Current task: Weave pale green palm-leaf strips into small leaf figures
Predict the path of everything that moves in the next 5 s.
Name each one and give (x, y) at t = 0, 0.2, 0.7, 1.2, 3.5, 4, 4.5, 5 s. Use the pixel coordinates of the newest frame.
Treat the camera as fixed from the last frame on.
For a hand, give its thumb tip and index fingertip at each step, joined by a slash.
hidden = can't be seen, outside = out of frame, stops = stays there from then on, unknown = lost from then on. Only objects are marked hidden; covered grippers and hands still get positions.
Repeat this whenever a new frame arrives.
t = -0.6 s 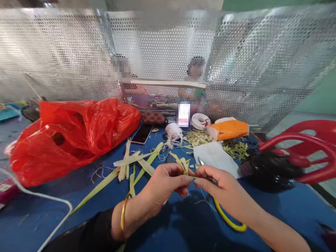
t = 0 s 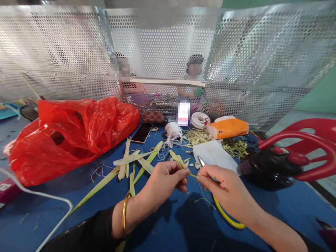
partly woven pale green palm-leaf figure: (186, 170) (186, 167) (189, 176) (190, 178) (189, 179) (188, 177) (189, 179) (193, 184)
left hand: (192, 169)/(188, 179) (190, 167)/(193, 175) (195, 179)/(195, 180) (196, 178)/(196, 178) (196, 179)/(197, 179) (195, 176)/(197, 179) (199, 179)/(200, 184) (204, 187)/(199, 197)
right hand: (197, 175)/(203, 187) (201, 173)/(194, 169) (190, 206)/(180, 200) (195, 217)/(179, 208) unknown

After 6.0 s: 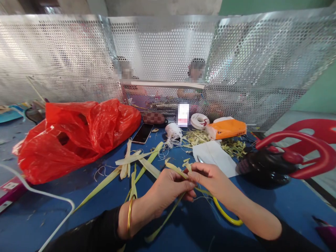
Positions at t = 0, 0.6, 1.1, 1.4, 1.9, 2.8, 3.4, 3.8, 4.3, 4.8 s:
partly woven pale green palm-leaf figure: (188, 177) (192, 187) (193, 187) (193, 185) (185, 168) (184, 169) (183, 167) (186, 171) (190, 180) (186, 181)
left hand: (198, 183)/(196, 188) (196, 196)/(203, 200) (204, 197)/(206, 203) (204, 190)/(204, 196) (189, 169)/(192, 169) (191, 168)/(190, 170) (182, 159)/(191, 166) (194, 171)/(192, 181) (198, 181)/(196, 191) (193, 191)/(194, 196)
right hand: (187, 172)/(189, 179) (188, 174)/(187, 177) (186, 176)/(193, 186) (189, 171)/(186, 174) (182, 183)/(186, 196) (192, 172)/(191, 180) (194, 171)/(199, 185) (191, 171)/(188, 172) (195, 164)/(195, 171) (186, 184)/(189, 190)

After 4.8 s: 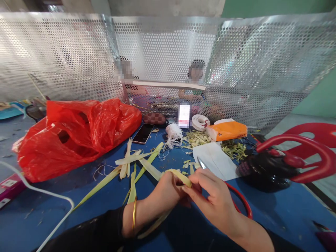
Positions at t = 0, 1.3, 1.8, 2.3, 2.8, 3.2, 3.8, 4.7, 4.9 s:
partly woven pale green palm-leaf figure: (186, 182) (189, 178) (190, 177) (188, 171) (182, 168) (185, 169) (190, 176) (188, 171) (186, 168)
left hand: (194, 193)/(194, 197) (193, 172)/(193, 182) (191, 173)/(193, 182) (192, 171)/(192, 178) (187, 166)/(187, 174) (190, 171)/(188, 179) (201, 180)/(197, 189) (193, 176)/(192, 177) (189, 169)/(188, 174)
right hand: (187, 185)/(189, 192) (197, 168)/(197, 172) (192, 167)/(192, 173) (192, 165)/(194, 173) (194, 179)/(184, 178) (190, 188)/(182, 189) (195, 173)/(195, 179) (192, 167)/(192, 172) (197, 170)/(190, 169)

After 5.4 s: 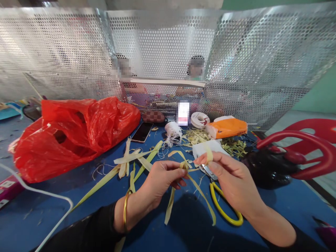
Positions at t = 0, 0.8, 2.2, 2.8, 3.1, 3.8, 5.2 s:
partly woven pale green palm-leaf figure: (185, 167) (184, 167) (189, 173) (194, 183) (200, 195) (197, 185) (182, 162)
left hand: (189, 170)/(188, 173) (189, 170)/(189, 173) (192, 178)/(195, 181) (189, 191)/(196, 201) (195, 202)/(202, 209) (201, 189)/(201, 193) (188, 167)/(188, 168)
right hand: (206, 163)/(201, 164) (201, 170)/(205, 177) (197, 178)/(197, 185) (191, 176)/(197, 182) (199, 160)/(205, 173) (204, 155)/(202, 154) (179, 186)/(179, 197)

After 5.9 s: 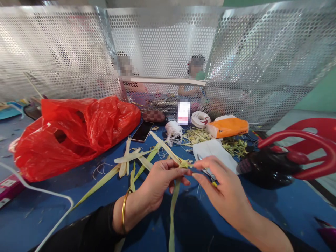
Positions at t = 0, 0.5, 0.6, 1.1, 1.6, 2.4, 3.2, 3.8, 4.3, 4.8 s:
partly woven pale green palm-leaf figure: (184, 165) (181, 166) (182, 166) (186, 172) (190, 180) (187, 186) (194, 186) (195, 193) (196, 185) (195, 190)
left hand: (190, 168)/(190, 173) (190, 167)/(188, 169) (189, 167)/(188, 171) (193, 176)/(192, 184) (198, 181)/(197, 189) (197, 201)/(198, 205) (203, 193)/(202, 202) (206, 201)/(193, 217) (199, 185)/(198, 195) (200, 196)/(201, 207)
right hand: (197, 172)/(194, 169) (192, 175)/(195, 188) (195, 175)/(202, 190) (196, 168)/(193, 177) (190, 170)/(194, 176) (187, 180)/(189, 179) (191, 168)/(196, 175) (191, 170)/(195, 178) (198, 162)/(200, 169) (192, 169)/(195, 176)

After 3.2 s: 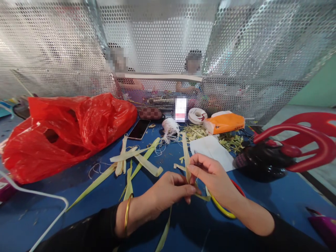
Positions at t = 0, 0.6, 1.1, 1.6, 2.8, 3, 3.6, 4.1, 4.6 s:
partly woven pale green palm-leaf figure: (190, 183) (191, 189) (191, 181) (191, 187) (186, 172) (187, 172) (188, 177) (186, 187) (190, 177)
left hand: (199, 189)/(198, 198) (201, 196)/(189, 213) (195, 182)/(194, 191) (196, 192)/(197, 203) (187, 168)/(193, 178) (189, 171)/(193, 179) (189, 181)/(193, 187) (189, 200)/(188, 206) (192, 179)/(193, 182)
right hand: (187, 165)/(192, 171) (187, 167)/(191, 174) (194, 158)/(196, 165) (188, 166)/(191, 173) (184, 165)/(188, 178) (186, 165)/(188, 175) (188, 165)/(191, 175) (179, 185)/(182, 183) (189, 162)/(191, 166)

